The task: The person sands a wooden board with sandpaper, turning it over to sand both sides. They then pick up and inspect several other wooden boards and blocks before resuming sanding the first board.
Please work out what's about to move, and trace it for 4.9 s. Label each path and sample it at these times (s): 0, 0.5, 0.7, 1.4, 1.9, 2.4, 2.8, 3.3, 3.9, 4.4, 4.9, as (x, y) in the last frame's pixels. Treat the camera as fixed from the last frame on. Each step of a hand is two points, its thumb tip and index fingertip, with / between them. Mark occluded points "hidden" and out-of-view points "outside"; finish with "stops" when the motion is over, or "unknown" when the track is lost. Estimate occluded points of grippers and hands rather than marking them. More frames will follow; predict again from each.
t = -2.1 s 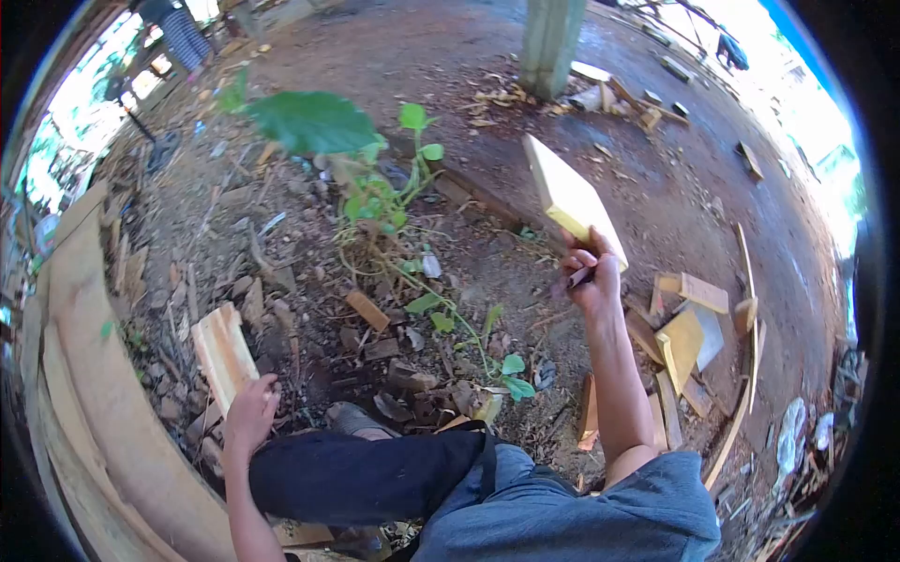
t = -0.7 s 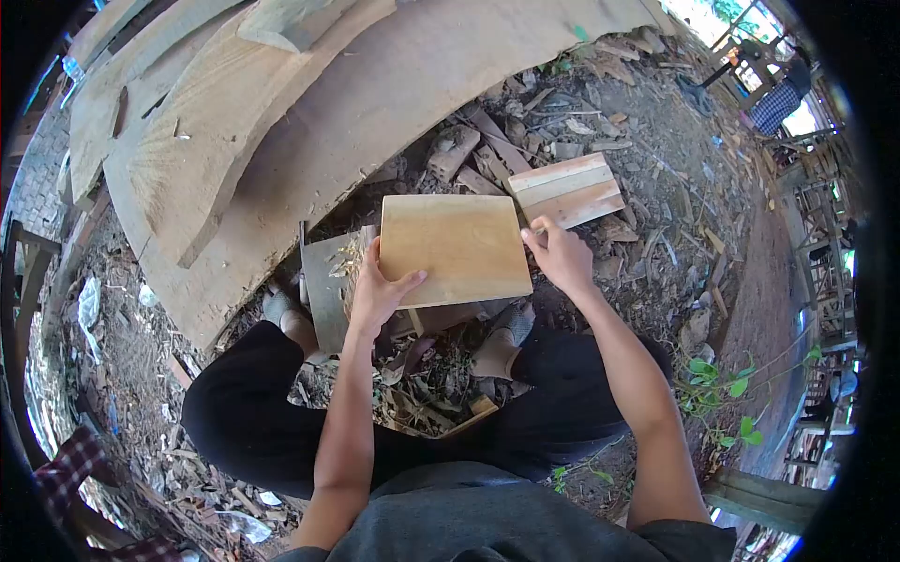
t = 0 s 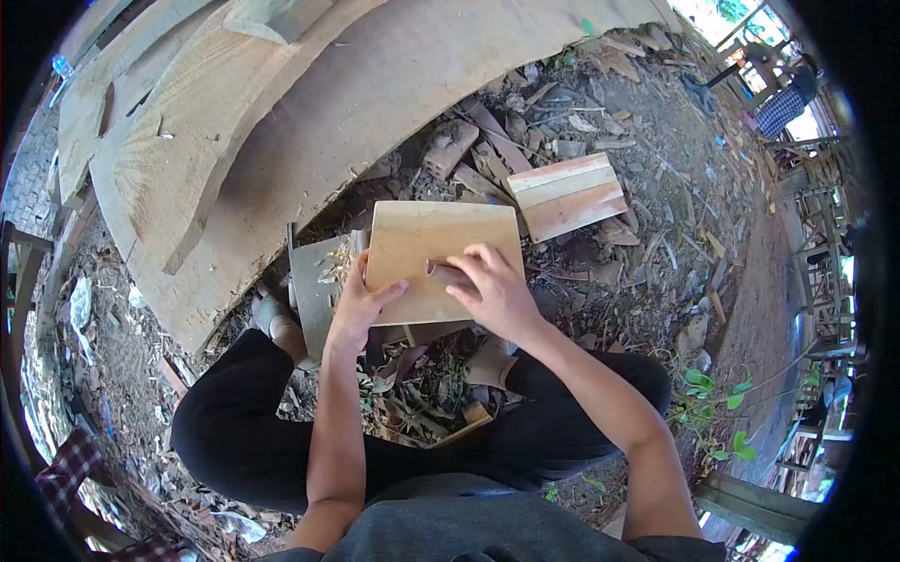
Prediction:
folded brown sandpaper: (447, 273) (444, 270) (453, 273) (476, 200) (396, 238) (507, 218) (453, 287) (483, 274) (430, 312) (513, 237) (416, 242)
left hand: (410, 285)/(378, 249) (403, 285)/(385, 251) (402, 285)/(384, 250) (409, 302)/(394, 262) (414, 302)/(395, 263) (392, 288)/(392, 265) (375, 275)/(395, 261) (392, 286)/(398, 265) (400, 287)/(398, 261) (396, 292)/(391, 266) (399, 298)/(385, 264)
right hand: (457, 288)/(457, 256) (457, 290)/(452, 263) (463, 294)/(462, 273) (462, 223)/(459, 216) (407, 255)/(405, 251) (507, 240)/(514, 236) (464, 316)/(467, 302) (495, 300)/(490, 287) (451, 339)/(447, 323) (516, 256)/(515, 249) (428, 266)/(423, 247)

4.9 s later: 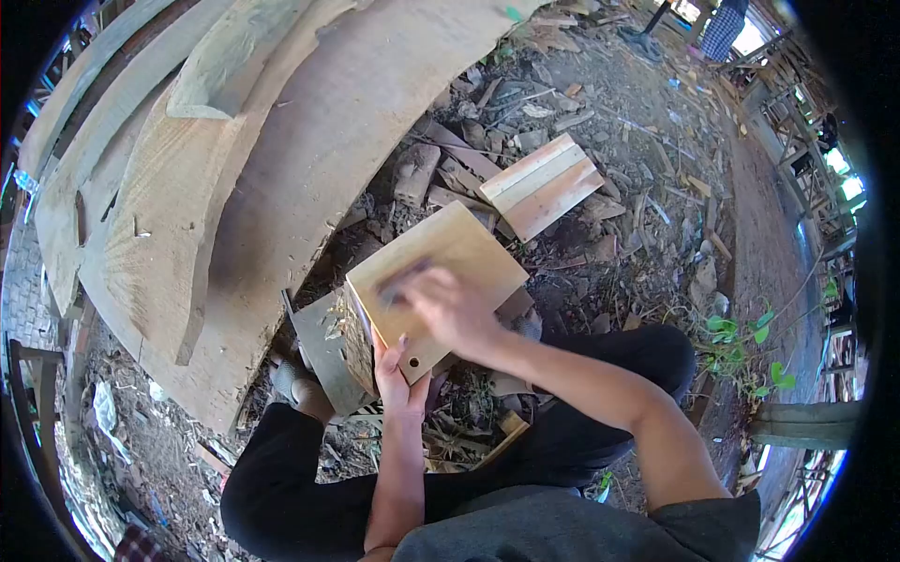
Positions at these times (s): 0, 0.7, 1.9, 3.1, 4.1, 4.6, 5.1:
folded brown sandpaper: (404, 281) (351, 290) (467, 218) (443, 263) (511, 255) (426, 278) (445, 200)
left hand: (402, 339)/(382, 309) (412, 349)/(378, 305) (416, 335)/(386, 300) (423, 340)/(386, 299) (418, 326)/(387, 303) (414, 329)/(381, 304) (425, 350)/(387, 303)
right hand: (422, 301)/(412, 285) (375, 297)/(368, 291) (474, 229)/(478, 235) (452, 288)/(457, 286) (514, 273)/(514, 279) (436, 302)/(443, 305) (439, 215)/(446, 219)

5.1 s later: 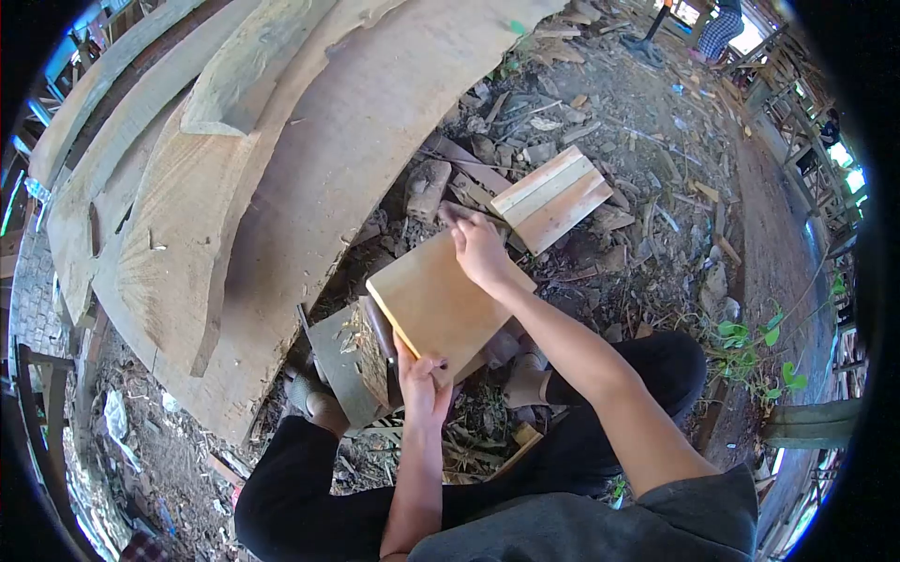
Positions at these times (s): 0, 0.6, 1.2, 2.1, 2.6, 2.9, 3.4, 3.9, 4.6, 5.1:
folded brown sandpaper: (457, 215) (434, 248) (449, 228) (375, 290) (423, 295) (484, 252) (456, 351) (469, 350) (472, 338) (518, 268)
left hand: (440, 361)/(402, 316) (440, 365)/(400, 317) (441, 364)/(400, 315) (425, 365)/(396, 315) (432, 366)/(406, 314) (437, 361)/(405, 309) (400, 339)/(420, 317) (423, 336)/(416, 317) (433, 341)/(412, 319) (431, 340)/(411, 320)
right hand: (452, 229)/(458, 233) (440, 266)/(446, 269) (457, 246)/(459, 248) (392, 313)/(387, 296) (441, 317)/(445, 319) (487, 273)/(491, 276) (464, 384)/(460, 363) (485, 383)/(480, 362) (487, 364)/(478, 345) (518, 292)/(518, 297)

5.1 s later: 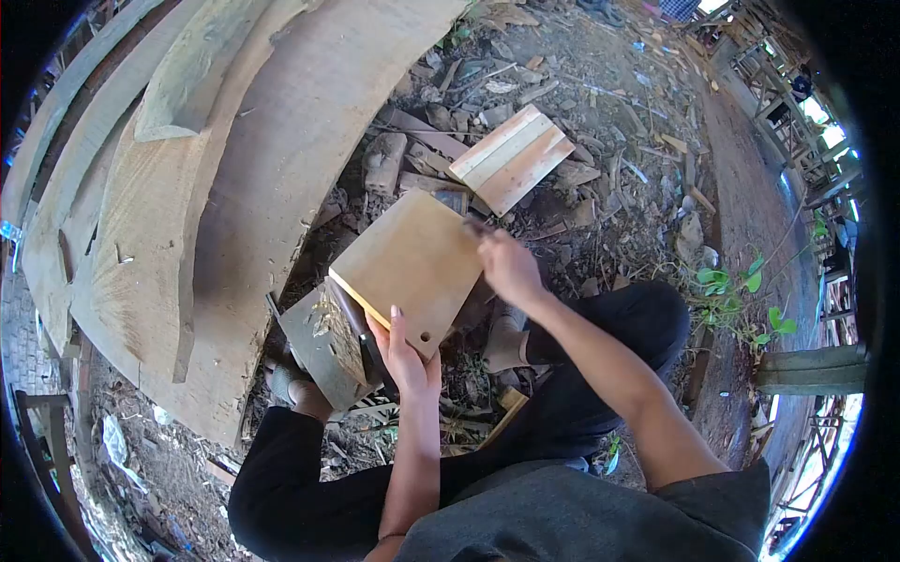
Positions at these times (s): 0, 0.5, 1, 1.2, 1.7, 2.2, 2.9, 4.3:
folded brown sandpaper: (478, 228) (462, 266) (470, 268) (468, 268) (430, 303) (431, 215) (405, 221) (440, 187)
left hand: (394, 309)/(373, 292) (420, 319)/(374, 295) (420, 328)/(373, 294) stops
right hand: (480, 252)/(482, 257) (473, 294)/(472, 289) (483, 295)/(481, 289) (480, 295)/(475, 287) (451, 325)/(449, 319) (432, 237)/(432, 240) (414, 243)/(412, 239) (440, 196)/(445, 198)

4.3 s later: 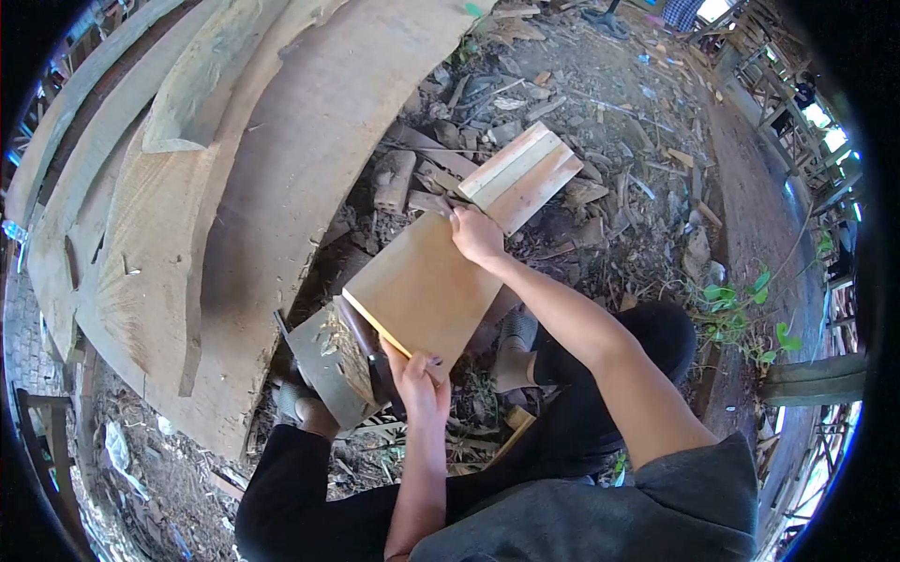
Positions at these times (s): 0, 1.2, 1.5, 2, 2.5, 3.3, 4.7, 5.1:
folded brown sandpaper: (450, 208) (434, 327) (473, 277) (451, 303) (452, 254) (485, 237) (453, 212) (464, 209)
left hand: (434, 357)/(389, 316) (387, 342)/(408, 315) (404, 334)/(404, 313) (436, 333)/(402, 314) (436, 335)/(415, 316) (441, 334)/(424, 330) (440, 341)/(403, 311) (435, 332)/(404, 306)
right hand: (450, 217)/(455, 218) (451, 358)/(446, 338) (481, 305)/(476, 288) (465, 326)/(462, 315) (469, 275)/(469, 272) (492, 256)/(489, 254) (450, 225)/(447, 224) (456, 219)/(455, 224)

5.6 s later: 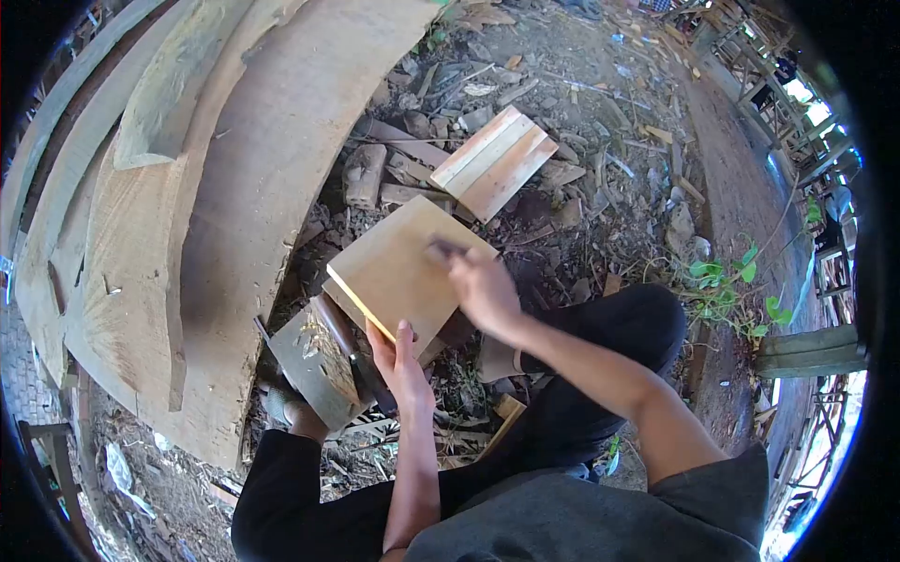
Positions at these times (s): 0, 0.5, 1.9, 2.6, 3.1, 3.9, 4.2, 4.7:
tan wooden cutting board with corner hole: (409, 273) (421, 263) (458, 215) (359, 277) (409, 305) stops
folded brown sandpaper: (446, 250) (492, 200) (460, 182) (462, 203) (463, 219) (419, 217) (423, 210) (414, 218)
left hand: (408, 323)/(377, 306) (397, 333)/(364, 304) (364, 326)/(355, 306) (367, 337)/(354, 319) (387, 335)/(373, 315) (385, 333)/(349, 305) stops
right hand: (457, 273)/(460, 273) (499, 214)/(492, 220) (482, 231)/(485, 201) (448, 297)/(451, 275) (498, 249)/(497, 228) (429, 249)/(424, 237) (431, 233)/(428, 227) (431, 246)/(428, 241)

